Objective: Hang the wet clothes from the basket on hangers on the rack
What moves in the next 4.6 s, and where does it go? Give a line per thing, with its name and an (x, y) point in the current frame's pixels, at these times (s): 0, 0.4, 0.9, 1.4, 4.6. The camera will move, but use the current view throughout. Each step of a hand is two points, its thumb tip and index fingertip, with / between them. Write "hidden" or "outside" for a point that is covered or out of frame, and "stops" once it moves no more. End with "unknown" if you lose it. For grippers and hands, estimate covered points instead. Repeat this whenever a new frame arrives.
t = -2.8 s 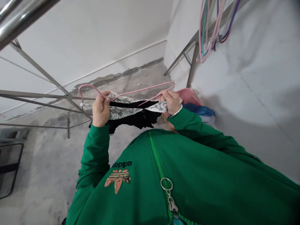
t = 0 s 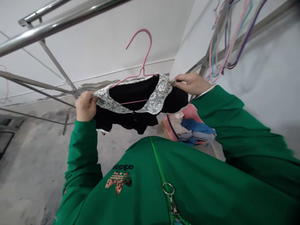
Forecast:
black dress with white lace collar: (136, 109) (130, 108) (135, 108) (151, 114) (112, 115)
pink wire hanger: (142, 70) (140, 71) (140, 68) (117, 77) hidden
left hand: (95, 98)/(96, 97) (94, 97)/(95, 96) (91, 97)/(89, 98) (88, 102)/(88, 98) (152, 146)/(153, 147)
right hand: (171, 86)/(170, 85) (166, 81)/(170, 83) (175, 86)/(175, 87) (167, 95)/(160, 95) (181, 128)/(182, 128)

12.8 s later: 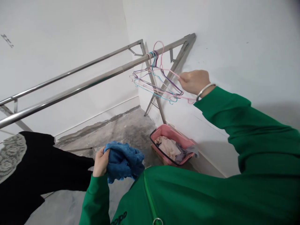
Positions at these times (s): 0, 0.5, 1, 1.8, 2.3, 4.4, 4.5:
blue ruffled dress: (123, 161) (127, 158) (121, 152) (125, 156) (123, 155) (115, 167) (115, 165)
pink wire hanger: (162, 67) (194, 135) (173, 145) (130, 137) hidden (102, 145) (100, 146)
left hand: (112, 146)/(112, 148) (115, 141)/(115, 142) (108, 135)/(110, 135) (112, 147)/(114, 142) (96, 152)/(99, 148) (83, 171)/(87, 167) (80, 174)/(85, 169)
right hand: (179, 80)/(182, 81) (213, 147)/(214, 152) (170, 144)/(167, 145) (126, 140)/(125, 143) unknown

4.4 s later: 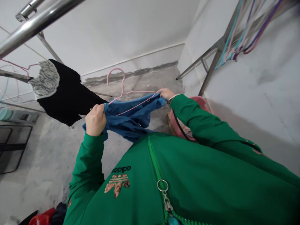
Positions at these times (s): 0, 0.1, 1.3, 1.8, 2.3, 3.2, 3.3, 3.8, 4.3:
blue ruffled dress: (131, 117) (131, 115) (133, 105) (135, 106) (133, 109) (133, 117) (133, 117) (136, 110) (139, 102)
pink wire hanger: (123, 92) (120, 93) (114, 80) (109, 86) (104, 88) (112, 89) (112, 88) (122, 74) (132, 65)
left hand: (103, 110)/(107, 108) (100, 111)/(105, 109) (103, 102)/(105, 99) (99, 108)/(102, 105) (94, 110)/(97, 107) (97, 111)/(100, 107) (98, 110)/(101, 107) (98, 112)/(98, 105) (103, 102)/(100, 93)

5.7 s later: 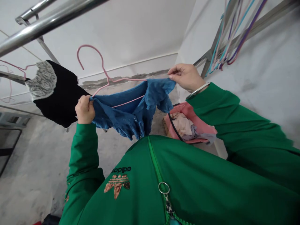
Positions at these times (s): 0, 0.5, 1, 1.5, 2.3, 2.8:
blue ruffled dress: (131, 109) (137, 108) (143, 108) (141, 109) (146, 117) (102, 116)
pink wire hanger: (108, 79) (120, 75) (127, 75) (132, 69) (110, 77) (49, 66)
left hand: (91, 100)/(93, 102) (95, 104)/(97, 102) (99, 102)/(98, 106) (91, 94)/(84, 91) (95, 100)/(93, 94) (93, 135)/(94, 132)
right hand: (169, 75)/(167, 74) (164, 79)/(162, 80) (171, 78)/(169, 78) (175, 75)/(173, 76) (155, 98)/(152, 99) (82, 92)/(88, 94)

